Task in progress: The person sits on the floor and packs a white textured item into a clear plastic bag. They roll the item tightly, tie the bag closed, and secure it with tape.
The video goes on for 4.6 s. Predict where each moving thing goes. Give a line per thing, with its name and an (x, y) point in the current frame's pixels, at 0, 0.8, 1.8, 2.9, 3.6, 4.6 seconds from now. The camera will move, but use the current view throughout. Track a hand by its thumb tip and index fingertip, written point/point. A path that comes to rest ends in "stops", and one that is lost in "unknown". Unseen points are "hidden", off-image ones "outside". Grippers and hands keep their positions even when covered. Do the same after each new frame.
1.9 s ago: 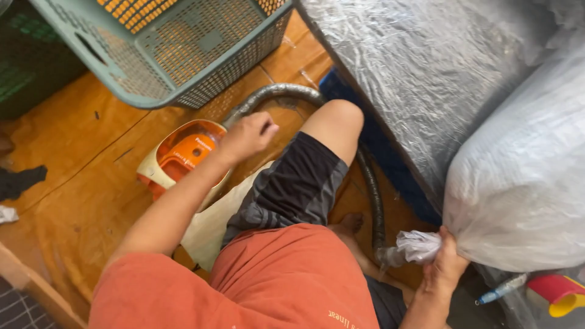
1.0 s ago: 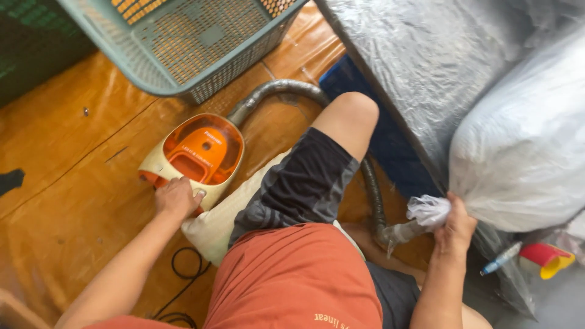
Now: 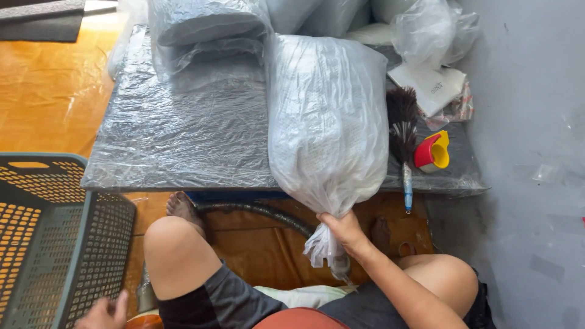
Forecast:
right hand: (315, 215)/(327, 200) (314, 221)/(317, 212) (312, 225)/(314, 216) (311, 227)/(315, 228) stops

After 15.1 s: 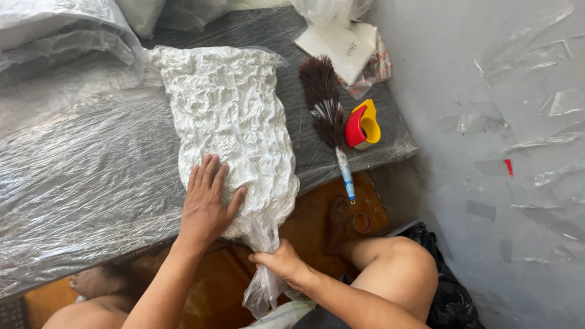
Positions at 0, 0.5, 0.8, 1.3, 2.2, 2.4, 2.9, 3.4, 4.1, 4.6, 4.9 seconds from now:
white textured pillow in clear plastic bag: (233, 142) (231, 141) (231, 139) (233, 141) (235, 144) (237, 142) (233, 146) (228, 129) (229, 144) (232, 154) (231, 151)
left hand: (244, 191)/(225, 164) (245, 190)/(226, 164) (244, 190)/(227, 164) (245, 190)/(227, 165) (250, 117)/(231, 94) (272, 71)/(250, 49) (248, 41)/(233, 57) (244, 4)/(216, 3) (265, 86)/(221, 78) (274, 125)/(232, 93) (268, 115)/(229, 87)
right hand: (252, 256)/(256, 257) (251, 256)/(257, 259) (251, 256)/(255, 258) (252, 257)/(257, 257) (250, 258)/(254, 260) (249, 264)/(254, 263) (246, 265)/(252, 259) (249, 270)/(263, 265) (251, 263)/(256, 260) (252, 267)/(259, 267) (252, 267)/(260, 271)

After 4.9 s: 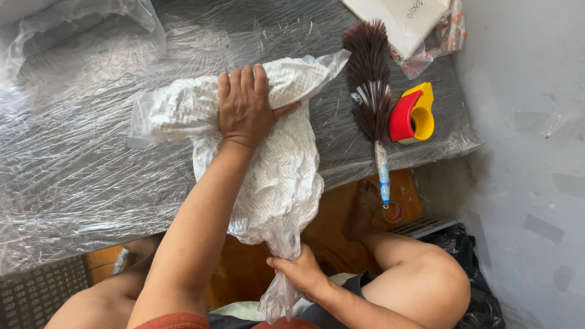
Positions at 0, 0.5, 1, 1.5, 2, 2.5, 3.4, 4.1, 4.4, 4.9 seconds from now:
white textured pillow in clear plastic bag: (256, 142) (256, 137) (260, 148) (255, 155) (257, 144) (246, 141) (260, 143) (258, 151) stops
left hand: (300, 104)/(257, 68) (300, 78)/(253, 66) (327, 56)/(284, 49) (327, 112)/(288, 85) (292, 57)/(250, 75) (254, 119)/(207, 94) (262, 100)/(233, 95) (299, 135)/(265, 76) (305, 150)/(263, 88) (312, 139)/(266, 78)
right hand: (270, 260)/(279, 264) (271, 257)/(276, 258) (269, 263)/(275, 261) (267, 266)/(274, 263) (270, 259)/(276, 258) (276, 255)/(282, 258) stops

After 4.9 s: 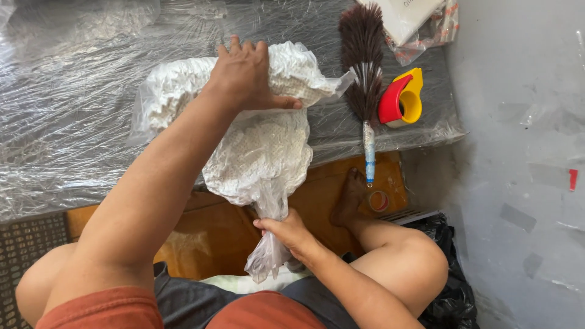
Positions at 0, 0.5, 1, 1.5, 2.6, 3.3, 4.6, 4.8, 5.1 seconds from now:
left hand: (301, 110)/(259, 47) (298, 99)/(262, 48) (236, 115)/(225, 43) (214, 95)/(218, 59) (262, 141)/(233, 78) (262, 143)/(235, 87) (301, 85)/(261, 57) (303, 85)/(265, 39) (282, 103)/(253, 44)

